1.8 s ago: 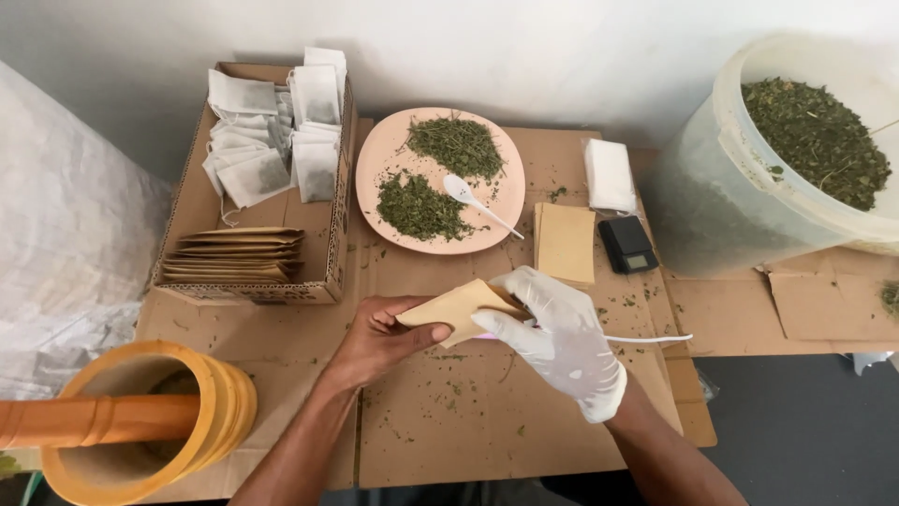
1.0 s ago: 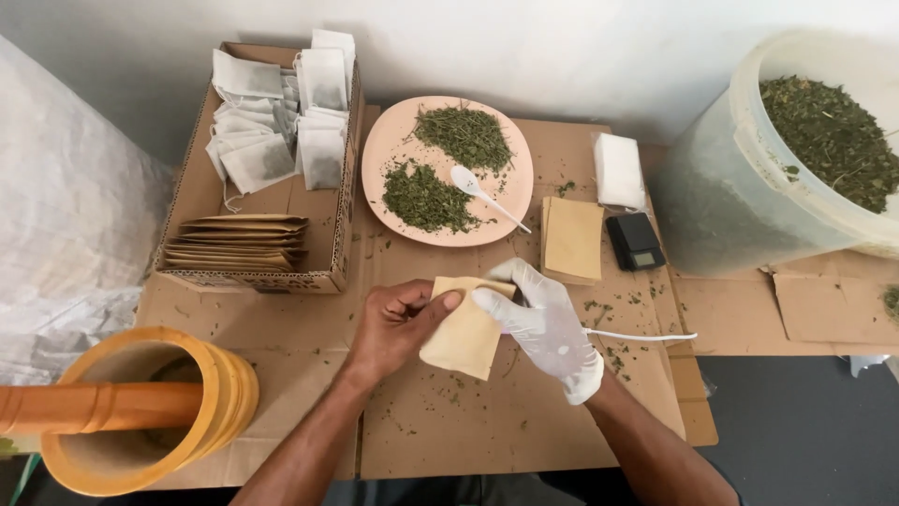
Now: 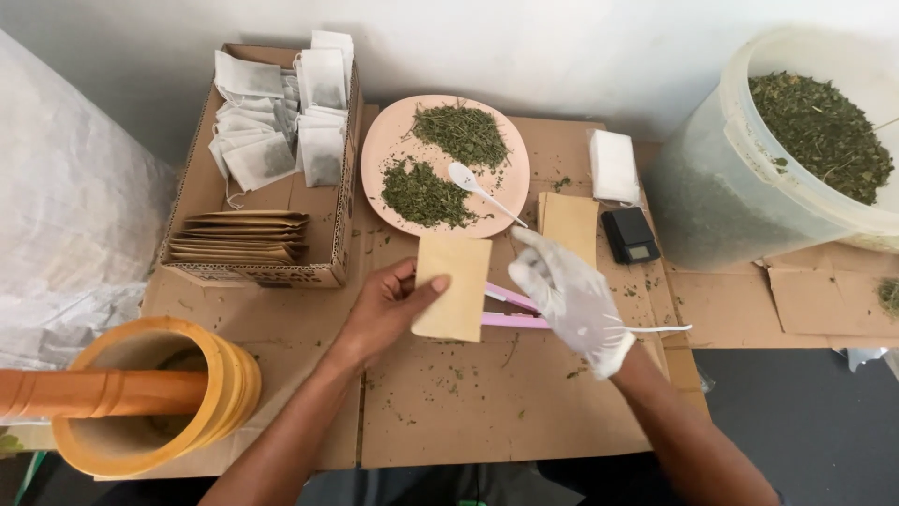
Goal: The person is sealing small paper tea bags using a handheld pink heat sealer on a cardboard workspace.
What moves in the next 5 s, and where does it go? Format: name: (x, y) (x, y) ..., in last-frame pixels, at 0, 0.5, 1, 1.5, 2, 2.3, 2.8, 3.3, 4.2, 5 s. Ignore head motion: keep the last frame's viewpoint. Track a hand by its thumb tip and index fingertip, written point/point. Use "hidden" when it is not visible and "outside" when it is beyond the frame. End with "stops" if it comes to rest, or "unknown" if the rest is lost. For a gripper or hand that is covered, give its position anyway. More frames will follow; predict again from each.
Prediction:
brown paper pouch: (451, 288) (439, 280) (455, 304) (461, 310) (463, 306) (460, 303) stops
pink handheld heat sealer: (523, 311) (524, 302) (506, 289) (495, 280) (489, 269) stops
left hand: (434, 287)/(437, 279) (432, 276)/(435, 278) (443, 299)/(448, 299) (457, 306)/(463, 306) (444, 296)/(458, 299) (456, 303)/(467, 293) (444, 282)/(467, 282) (436, 269)/(470, 285) (430, 274)/(459, 268) (430, 274)/(461, 272)
right hand: (509, 268)/(514, 235) (523, 326)/(526, 296) (502, 316)/(508, 275) (494, 301)/(496, 276) (491, 287)/(496, 262) (489, 282)/(495, 259) stops

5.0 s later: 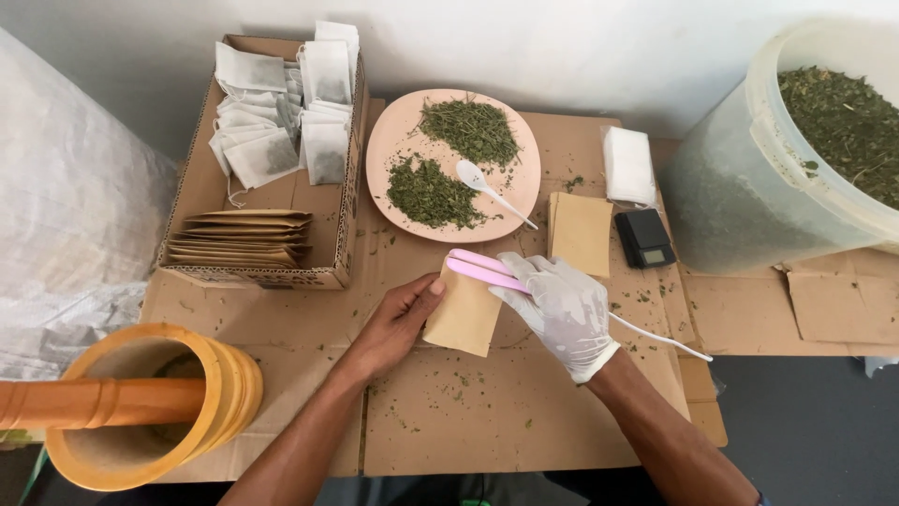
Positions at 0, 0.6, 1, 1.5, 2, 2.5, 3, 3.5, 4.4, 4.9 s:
brown paper pouch: (465, 308) (466, 308) (464, 306) (462, 300) (436, 270) (425, 259) (432, 254) (440, 260) (317, 201) (251, 169)
pink handheld heat sealer: (497, 274) (498, 274) (498, 273) (527, 257) (525, 295) (518, 301) (518, 320) stops
left hand: (437, 280)/(468, 277) (438, 281)/(470, 280) (436, 279)/(468, 279) (433, 274)/(465, 273) (390, 261)/(419, 272) (382, 260)/(410, 254) (385, 253)/(408, 241) (389, 256)/(411, 231) (396, 256)/(417, 259) (207, 139)/(216, 145)
right hand: (498, 286)/(502, 265) (498, 287)/(502, 266) (498, 286)/(501, 262) (515, 279)/(527, 228) (520, 319)/(524, 276) (509, 307)/(512, 269) (473, 262)/(474, 261) (475, 265)/(479, 263) (477, 245)/(480, 240) (611, 244)/(599, 236)

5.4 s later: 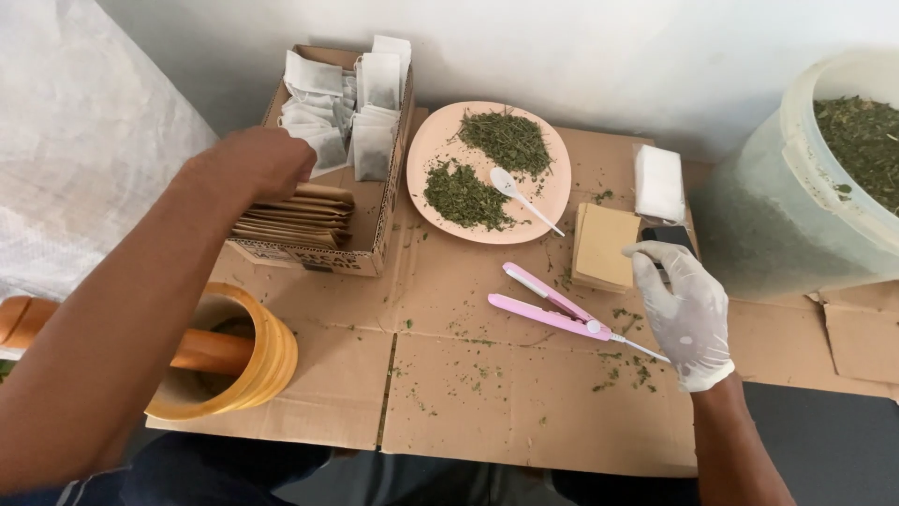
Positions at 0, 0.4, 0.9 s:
left hand: (292, 184)/(290, 187) (314, 166)/(314, 170) (497, 215)/(506, 207)
right hand: (636, 257)/(635, 244) (615, 269)/(608, 258) (544, 305)/(539, 302)

